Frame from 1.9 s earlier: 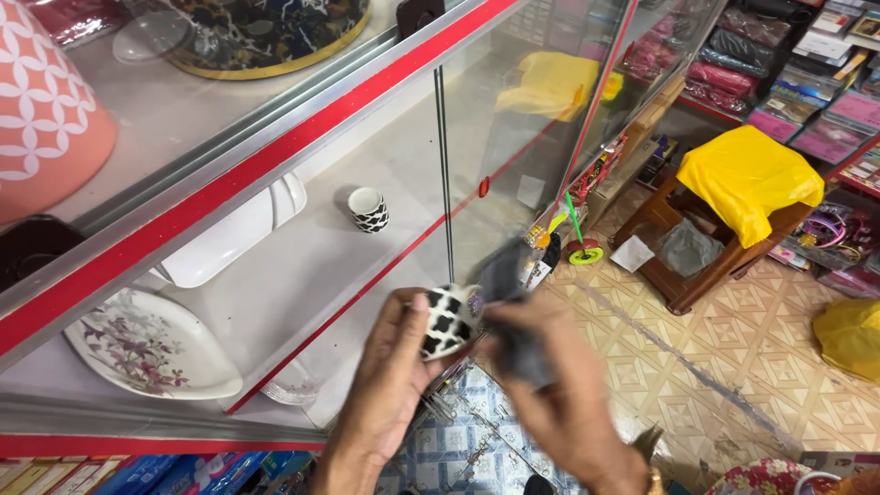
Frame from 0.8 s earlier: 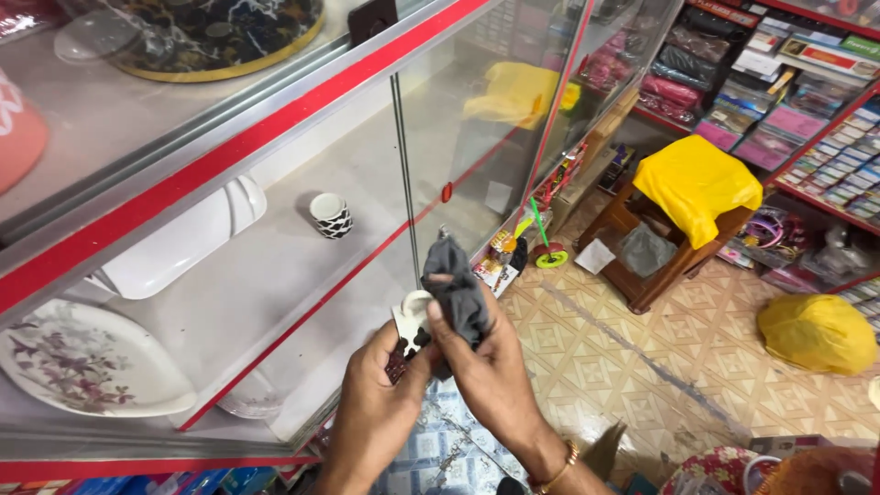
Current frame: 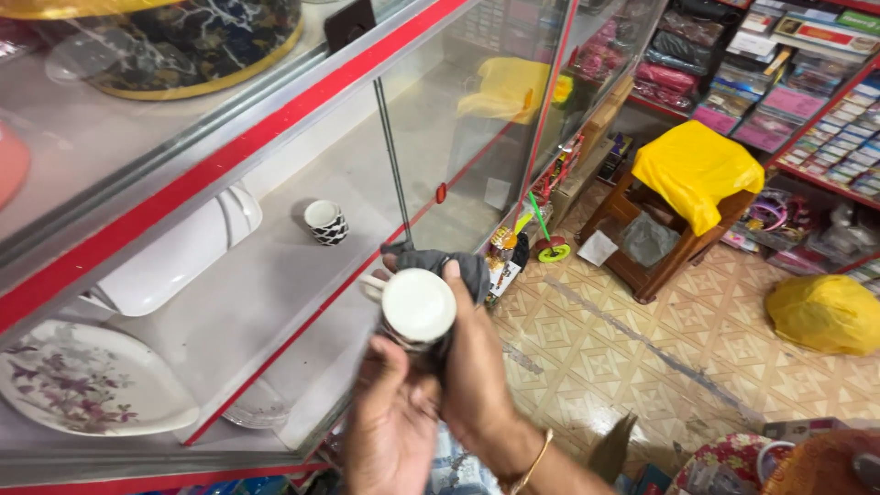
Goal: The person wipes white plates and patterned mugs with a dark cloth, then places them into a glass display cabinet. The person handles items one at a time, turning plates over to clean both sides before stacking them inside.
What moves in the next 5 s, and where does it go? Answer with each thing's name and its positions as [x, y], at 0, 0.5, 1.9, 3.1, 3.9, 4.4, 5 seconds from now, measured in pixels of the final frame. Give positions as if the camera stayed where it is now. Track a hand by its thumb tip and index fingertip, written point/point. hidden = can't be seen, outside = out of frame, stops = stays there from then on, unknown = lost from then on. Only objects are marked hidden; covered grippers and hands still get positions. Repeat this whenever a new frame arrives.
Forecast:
black and white patterned mug: [417, 311] [371, 296] [412, 319] [466, 323] [402, 300] [389, 287] [396, 334]
dark gray cloth: [451, 275] [420, 270] [527, 301] [474, 282] [466, 293] [461, 275] [455, 382]
left hand: [384, 339]/[399, 321] [394, 320]/[412, 315] [440, 331]/[397, 287] [490, 349]/[425, 296] [437, 309]/[415, 295] [409, 290]/[393, 262] [377, 289]/[400, 298]
right hand: [458, 270]/[406, 273] [413, 300]/[410, 274] [507, 289]/[493, 264] [489, 261]/[443, 268] [459, 305]/[446, 265] [464, 313]/[445, 276] [433, 361]/[409, 342]

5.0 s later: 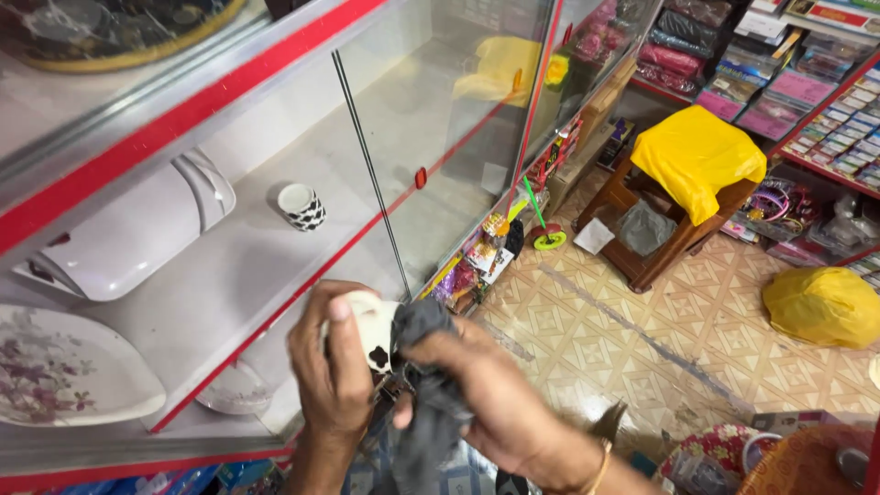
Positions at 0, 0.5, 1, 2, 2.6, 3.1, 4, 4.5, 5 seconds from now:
black and white patterned mug: [369, 334] [410, 337] [382, 340] [314, 365] [196, 321] [289, 296] [323, 288] [305, 284] [281, 242]
dark gray cloth: [429, 385] [421, 386] [412, 387] [314, 281] [271, 318] [360, 297] [414, 276] [369, 261] [325, 267]
left hand: [347, 288]/[376, 296] [388, 277]/[411, 304] [352, 289]/[391, 320] [283, 324]/[326, 325] [222, 318]/[235, 305] [315, 305]/[297, 283] [368, 287]/[283, 272] [343, 284]/[282, 261] [280, 266]/[276, 219]
right hand: [407, 363]/[383, 342] [448, 377]/[439, 358] [396, 432]/[377, 389] [278, 279]/[277, 262] [242, 305]/[226, 280] [340, 274]/[316, 280] [406, 264]/[388, 256] [358, 268]/[336, 242] [306, 265]/[323, 259]

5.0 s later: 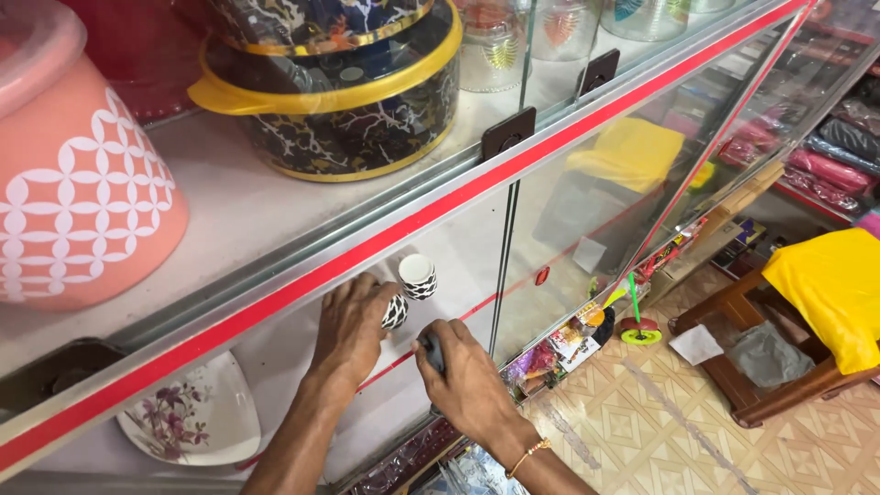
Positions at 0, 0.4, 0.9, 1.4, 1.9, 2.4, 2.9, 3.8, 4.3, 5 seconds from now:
black and white patterned mug: [390, 308] [386, 301] [397, 296] [385, 283] [379, 287] [385, 288] [385, 288] hidden hidden hidden
dark gray cloth: [432, 351] [442, 321] [433, 303] [426, 289] [426, 287] [443, 314] [424, 371] outside hidden hidden
left hand: [384, 331]/[392, 286] [405, 331]/[354, 281] [413, 319]/[370, 273] [410, 300]/[362, 264] [401, 299]/[359, 270] [384, 299]/[339, 278] [399, 369]/[399, 360] outside outside outside
right hand: [416, 347]/[430, 341] [436, 321]/[441, 282] [420, 300]/[419, 258] [416, 293]/[447, 240] [406, 287]/[438, 245] [443, 317]/[457, 282] [407, 385]/[437, 361] outside unknown

